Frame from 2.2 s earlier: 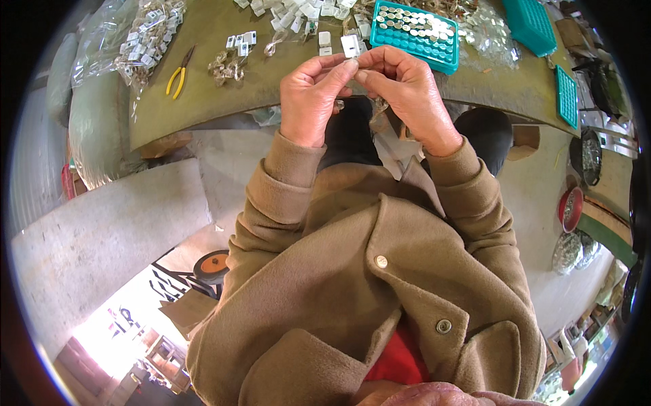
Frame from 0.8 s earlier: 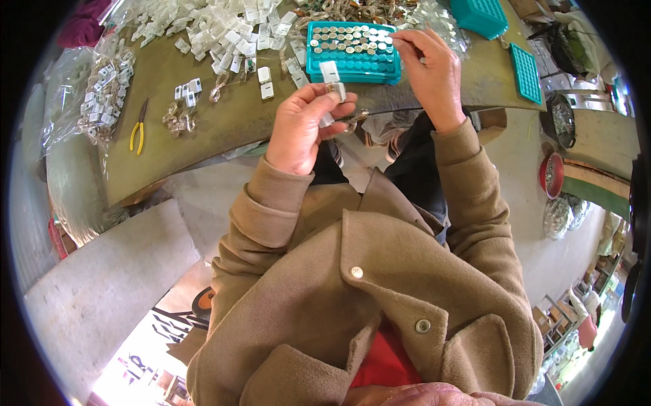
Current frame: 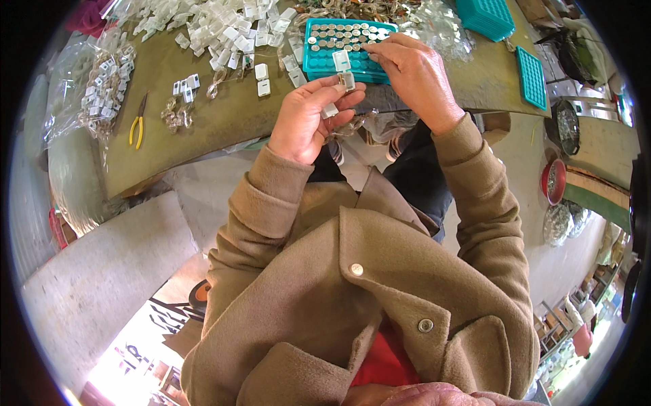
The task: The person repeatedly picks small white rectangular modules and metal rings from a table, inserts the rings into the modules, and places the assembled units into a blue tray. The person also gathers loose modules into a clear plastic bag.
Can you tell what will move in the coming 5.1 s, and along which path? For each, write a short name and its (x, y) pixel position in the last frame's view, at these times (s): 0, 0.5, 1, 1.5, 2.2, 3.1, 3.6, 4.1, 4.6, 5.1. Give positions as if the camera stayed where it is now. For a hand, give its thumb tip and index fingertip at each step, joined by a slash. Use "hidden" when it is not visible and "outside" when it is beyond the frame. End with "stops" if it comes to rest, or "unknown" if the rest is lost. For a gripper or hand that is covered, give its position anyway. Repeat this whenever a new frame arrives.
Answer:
white plastic battery case with LED wire: (344, 70) (346, 68) (349, 70) (344, 68) (344, 73) (343, 81) (328, 78) (331, 77) (329, 77) (333, 80)
small white plastic case: (330, 111) (331, 113) (332, 113) (330, 111) (330, 119) (325, 128) (322, 125) (326, 124) hidden hidden
left hand: (338, 84)/(350, 79) (344, 87)/(350, 78) (344, 84)/(349, 77) (340, 78)/(348, 78) (344, 89)/(349, 80) (327, 91)/(341, 85) (324, 89)/(338, 89) (326, 91)/(339, 91) (333, 96)/(343, 89) (336, 98)/(347, 94)
right hand: (376, 56)/(372, 48) (360, 78)/(364, 69) (365, 79)/(360, 74) (377, 44)/(375, 38) (357, 83)/(351, 78) (342, 78)/(348, 91) (344, 90)/(344, 74) (350, 91)/(348, 85) (351, 88)/(344, 79) (347, 92)/(339, 84)

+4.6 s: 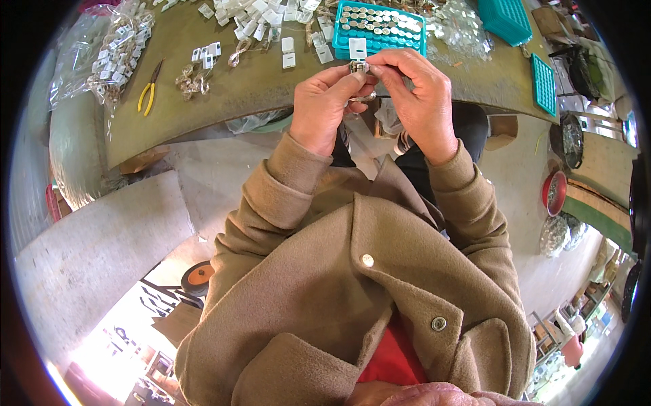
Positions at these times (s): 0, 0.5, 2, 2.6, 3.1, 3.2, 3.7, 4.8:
white plastic battery case with LED wire: (358, 55) (363, 58) (376, 75) (366, 87) (407, 109) (414, 108) (413, 109) (410, 113)
left hand: (360, 73)/(369, 70) (364, 76)/(373, 74) (355, 76)/(368, 77) (348, 73)/(367, 92) (401, 109)/(412, 110) (407, 107)/(418, 110) (408, 105)/(416, 114) (403, 109)/(414, 115)
right hand: (380, 67)/(375, 57) (375, 71)/(370, 61) (379, 64)/(360, 64) (373, 96)/(368, 76) (443, 89)/(455, 68) (446, 78)/(459, 60) (428, 100)/(444, 73) (459, 93)/(460, 90)

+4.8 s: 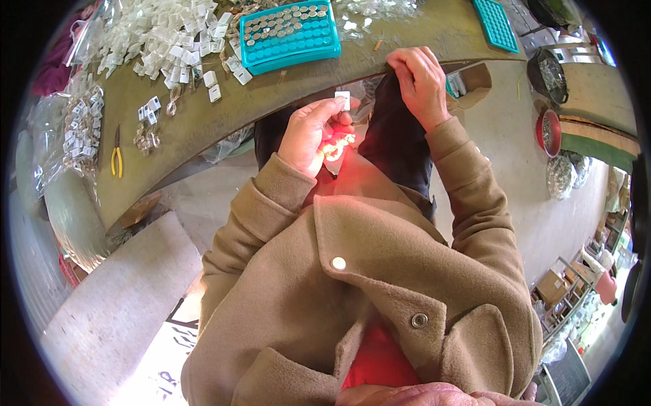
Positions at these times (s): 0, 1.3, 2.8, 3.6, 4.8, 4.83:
white plastic battery case with LED wire: (342, 101) (306, 98) (127, 123) stops
coiled LED wire with circuit board: hidden hidden (198, 99) (251, 121) (256, 89) (256, 89)
small white plastic case: hidden (299, 127) (133, 94) stops
left hand: (334, 100)/(351, 101) (299, 92)/(312, 98) (180, 91)/(188, 79) (228, 93)/(238, 92) (252, 96)/(250, 92) (253, 96)/(251, 93)
right hand: (394, 61)/(393, 58) (320, 90)/(315, 85) (189, 87)/(183, 82) (237, 73)/(226, 66) (257, 82)/(262, 80) (258, 82)/(262, 80)

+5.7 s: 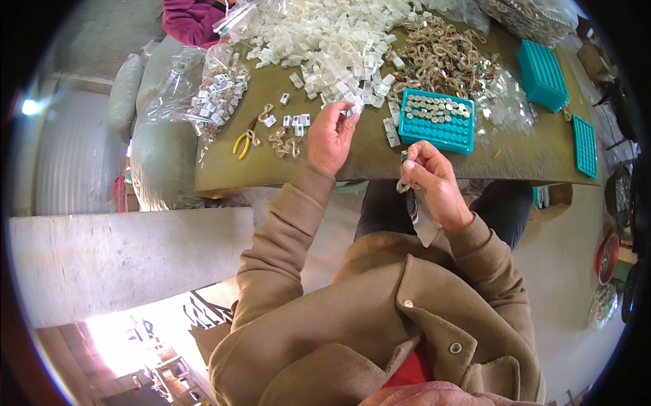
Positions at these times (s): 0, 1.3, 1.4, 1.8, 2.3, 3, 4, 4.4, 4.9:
white hinged plastic battery case: (351, 108) (396, 141) (395, 140) (407, 139) (391, 150) (378, 140) (382, 148) (387, 152) (390, 139)
coiled LED wire with circuit board: (405, 181) (402, 189) (403, 190) (409, 179) (414, 188) (408, 183) (409, 189) (409, 185) (411, 159)
left hand: (358, 116)/(354, 107) (392, 154)/(392, 137) (392, 154)/(391, 135) (397, 154)/(398, 129) (386, 149)/(391, 144) (371, 139)/(382, 133) (374, 146)/(382, 143) (374, 148)/(383, 145) (384, 149)/(393, 145)
right hand: (406, 162)/(410, 162) (408, 154)/(408, 157) (406, 155)/(405, 159) (405, 153)/(407, 154) (406, 160)/(409, 154) (407, 161)/(406, 157) (406, 166)/(405, 162) (401, 163)/(403, 162) (454, 132)/(453, 128)

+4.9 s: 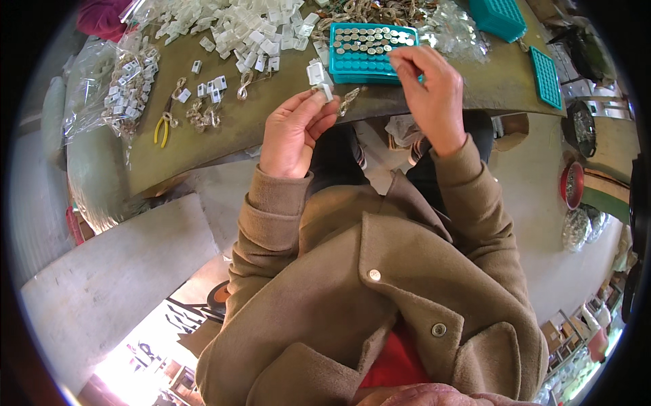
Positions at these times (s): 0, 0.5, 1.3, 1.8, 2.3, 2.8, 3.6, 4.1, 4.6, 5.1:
white hinged plastic battery case: (319, 80) (353, 98) (347, 73) (346, 73) (345, 78) (343, 78) (348, 83) (347, 80) (361, 82) (348, 76)
coiled LED wire with circuit board: (349, 100) (357, 107) (369, 118) (361, 120) (362, 106) (366, 112) (371, 120) (363, 120) hidden hidden
left hand: (314, 94)/(324, 88) (356, 110)/(361, 101) (345, 90)/(353, 82) (343, 93)/(347, 81) (329, 86)/(342, 85) (329, 88)/(342, 87) (340, 92)/(351, 90) (351, 96)/(356, 87) (355, 105)/(350, 82) (346, 97)/(346, 81)
right hand: (397, 62)/(395, 57) (388, 47)/(389, 46) (376, 60)/(382, 52) (359, 92)/(356, 86) (373, 44)/(371, 39) (361, 77)/(358, 73) (361, 86)/(352, 77) (359, 92)/(353, 86) (362, 87)/(360, 65) (353, 84)/(341, 85)

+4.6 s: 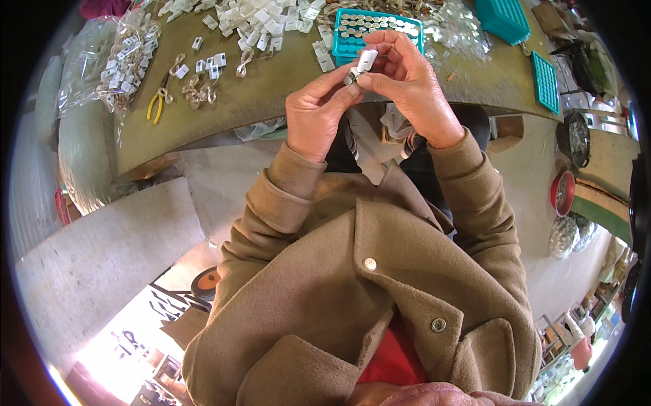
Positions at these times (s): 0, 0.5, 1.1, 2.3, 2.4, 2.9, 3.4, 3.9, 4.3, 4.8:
white hinged plastic battery case: (363, 65) (351, 58) (365, 81) (408, 117) (408, 111) (393, 105) (367, 94) (367, 97) (366, 93) (356, 76)
coiled LED wire with circuit board: hidden hidden (376, 116) (401, 143) (395, 146) (379, 147) (356, 144) (352, 146) (358, 144) (347, 124)
left hand: (355, 88)/(352, 66) (347, 79)/(348, 64) (344, 87)/(358, 84) (406, 113)/(414, 119) (403, 105)/(414, 117) (383, 96)/(405, 107) (354, 86)/(369, 98) (358, 89)/(366, 101) (352, 83)/(365, 94) (356, 73)/(360, 74)
right hand: (365, 70)/(364, 48) (356, 65)/(344, 66) (369, 68)/(350, 75) (443, 104)/(452, 87) (436, 105)/(442, 86) (444, 97)/(443, 95) (389, 93)/(383, 82) (379, 92)/(379, 89) (381, 92)/(382, 87) (386, 55)/(386, 54)

